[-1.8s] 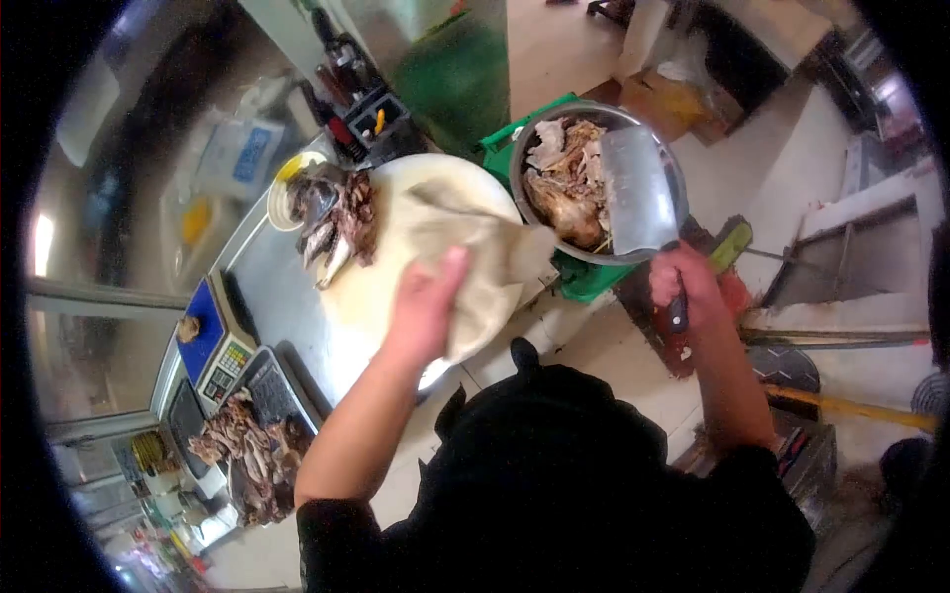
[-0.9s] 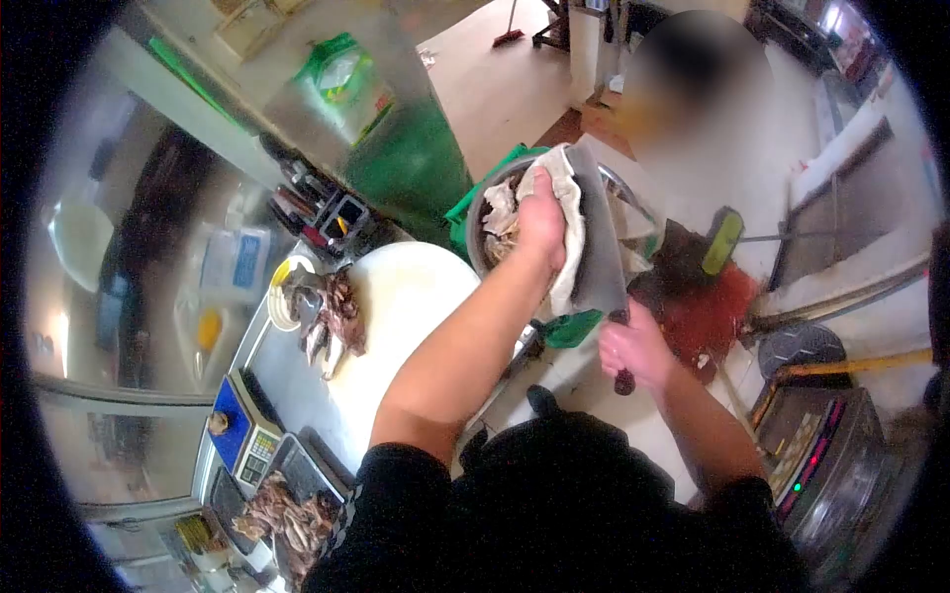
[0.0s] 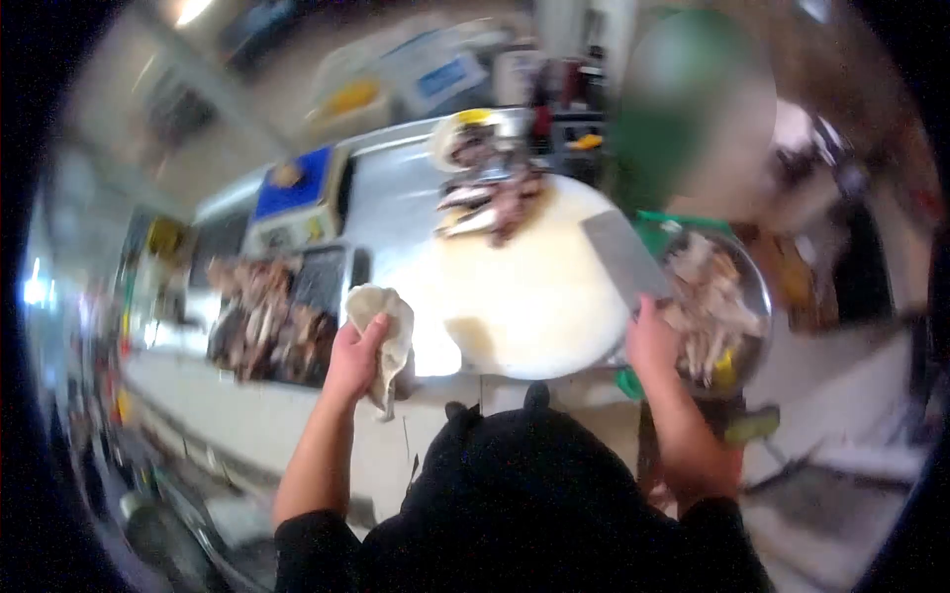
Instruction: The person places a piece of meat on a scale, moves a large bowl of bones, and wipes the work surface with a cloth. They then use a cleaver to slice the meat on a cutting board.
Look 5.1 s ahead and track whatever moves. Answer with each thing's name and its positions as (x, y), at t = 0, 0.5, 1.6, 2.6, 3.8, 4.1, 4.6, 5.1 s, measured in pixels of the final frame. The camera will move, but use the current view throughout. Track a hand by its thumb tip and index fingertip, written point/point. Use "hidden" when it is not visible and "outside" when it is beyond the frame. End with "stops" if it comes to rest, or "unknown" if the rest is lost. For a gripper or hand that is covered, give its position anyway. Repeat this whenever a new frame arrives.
beige cloth: (383, 338) (346, 418) (375, 299) (375, 299) (358, 258) (346, 267) (380, 314) (377, 310)
cleaver with riveted dark handle: (626, 262) (571, 230) (580, 246) stops
broad shiny rectangular cleaver: hidden hidden (510, 102) (557, 223) (328, 255) (324, 253) (388, 168) (521, 317)
left hand: (381, 316)/(389, 316) (326, 401)/(335, 393) (367, 391)/(358, 371) (495, 276)/(503, 275) (296, 214)/(313, 206) (274, 226)/(294, 219) (358, 291)/(350, 287) (291, 190)/(280, 203)
right hand: (632, 323)/(643, 298) (549, 290)/(552, 265) (529, 76)/(536, 76) (574, 340)/(585, 367) (374, 329)/(367, 310) (367, 326)/(358, 299) (420, 283)/(421, 256) (545, 383)/(545, 355)

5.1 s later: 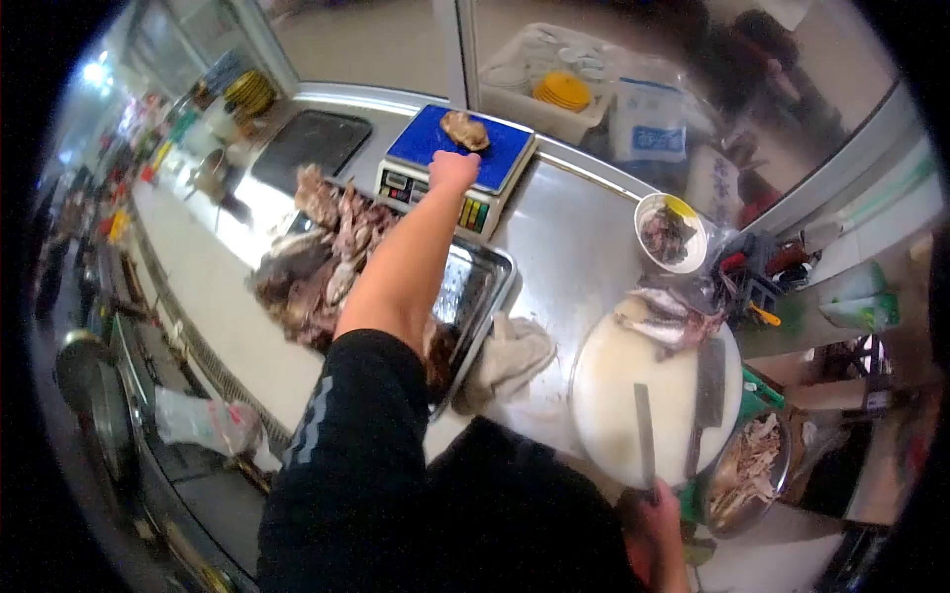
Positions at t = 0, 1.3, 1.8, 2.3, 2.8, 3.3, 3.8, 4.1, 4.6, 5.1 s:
broad shiny rectangular cleaver: (646, 433) (661, 434) (678, 445) (674, 434) (680, 435) (679, 434) (675, 434) (676, 434) (680, 433) (671, 443)
brown piece of cooked meat: (465, 130) (633, 397) (632, 423) (648, 426) (632, 436) (644, 424) (644, 431) (638, 431) (645, 420) (644, 436)
left hand: (476, 159)/(447, 161) (640, 383)/(652, 389) (633, 419)/(624, 400) (627, 437)/(658, 417) (632, 439)/(654, 417) (631, 445)/(640, 405) (624, 448)/(659, 419) (637, 430)/(644, 406) (635, 439)/(645, 405) (637, 449)/(656, 426)
right hand: (640, 497)/(650, 474) (656, 500)/(666, 484) (679, 500)/(683, 485) (672, 489)/(678, 476) (674, 490)/(677, 478) (671, 490)/(675, 477) (669, 488)/(666, 486) (669, 488)/(668, 480) (675, 479)/(666, 480) (683, 492)/(672, 493)

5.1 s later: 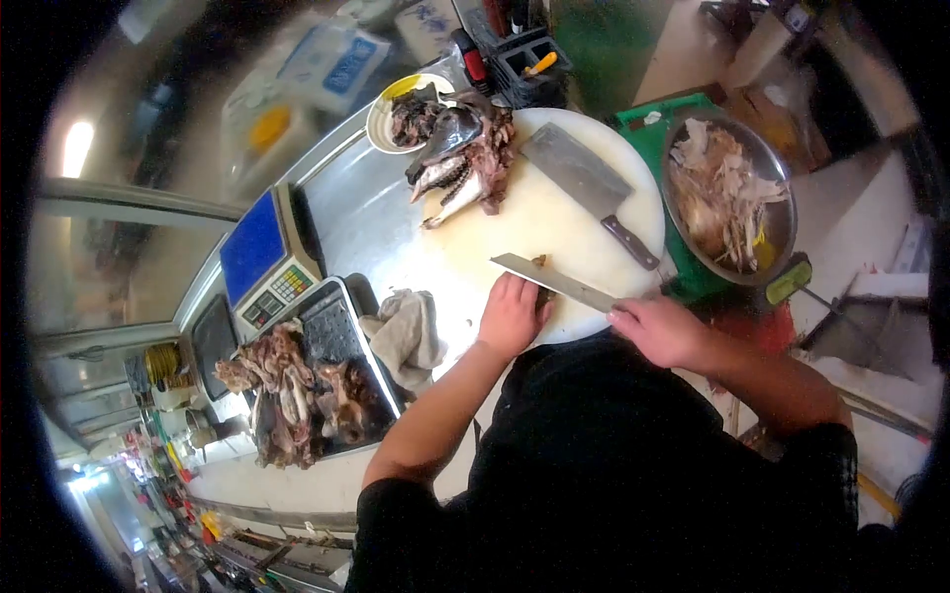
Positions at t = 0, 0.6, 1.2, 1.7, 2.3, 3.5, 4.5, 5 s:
broad shiny rectangular cleaver: (552, 280) (532, 261) (536, 272) (513, 258) (547, 278) (536, 270) (543, 276) (486, 258)
right hand: (614, 314)/(620, 316) (588, 284)/(597, 297) (595, 293)/(602, 299) (566, 281)/(578, 291) (606, 302)/(614, 307) (592, 292)/(603, 304) (602, 297)/(611, 309) (541, 280)/(558, 292)

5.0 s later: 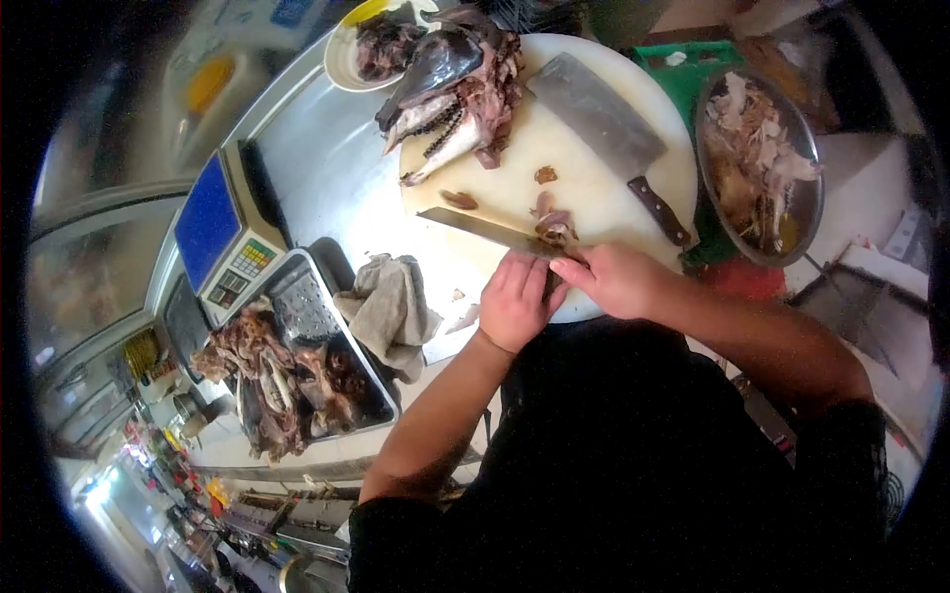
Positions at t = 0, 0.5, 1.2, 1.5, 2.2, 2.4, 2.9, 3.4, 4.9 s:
broad shiny rectangular cleaver: (487, 230) (580, 277) (538, 246) (488, 231) (562, 265) (542, 254) (497, 235) (578, 282) (559, 276)
right hand: (560, 264)/(576, 273) (658, 326)/(661, 314) (612, 282)/(622, 293) (564, 267)/(576, 276) (638, 306)/(643, 308) (616, 290)/(625, 299) (566, 273)/(583, 278) (649, 326)/(655, 321) (629, 320)/(644, 318)

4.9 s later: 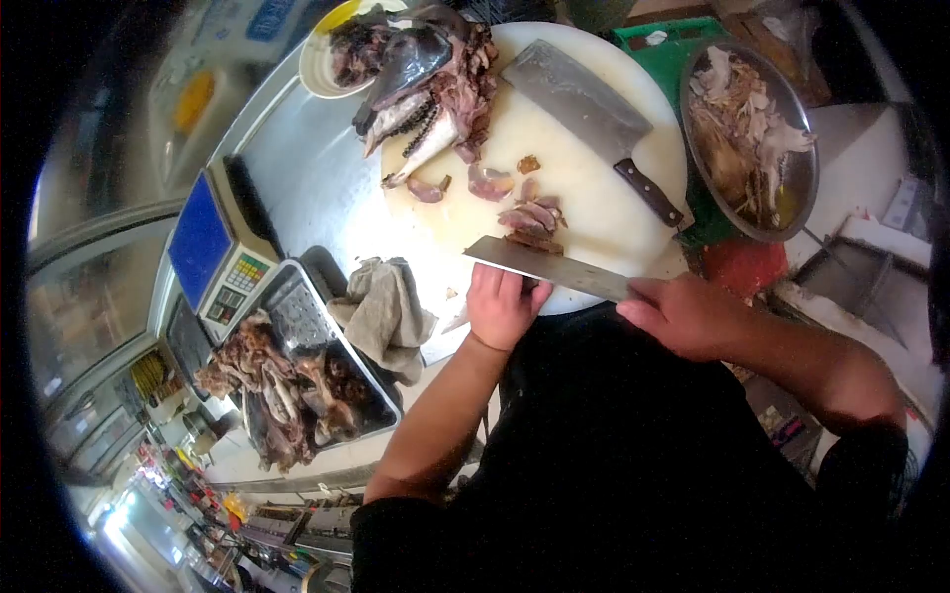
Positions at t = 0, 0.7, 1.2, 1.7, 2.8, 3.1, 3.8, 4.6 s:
broad shiny rectangular cleaver: (546, 267) (468, 235) (554, 270) (542, 260) (557, 270) (549, 262) (478, 232) (529, 259)
right hand: (622, 307)/(639, 304) (535, 264)/(568, 277) (630, 309)/(638, 305) (616, 299)/(629, 295) (637, 315)/(645, 306) (627, 300)/(635, 301) (548, 261)/(569, 271) (605, 296)/(617, 300)

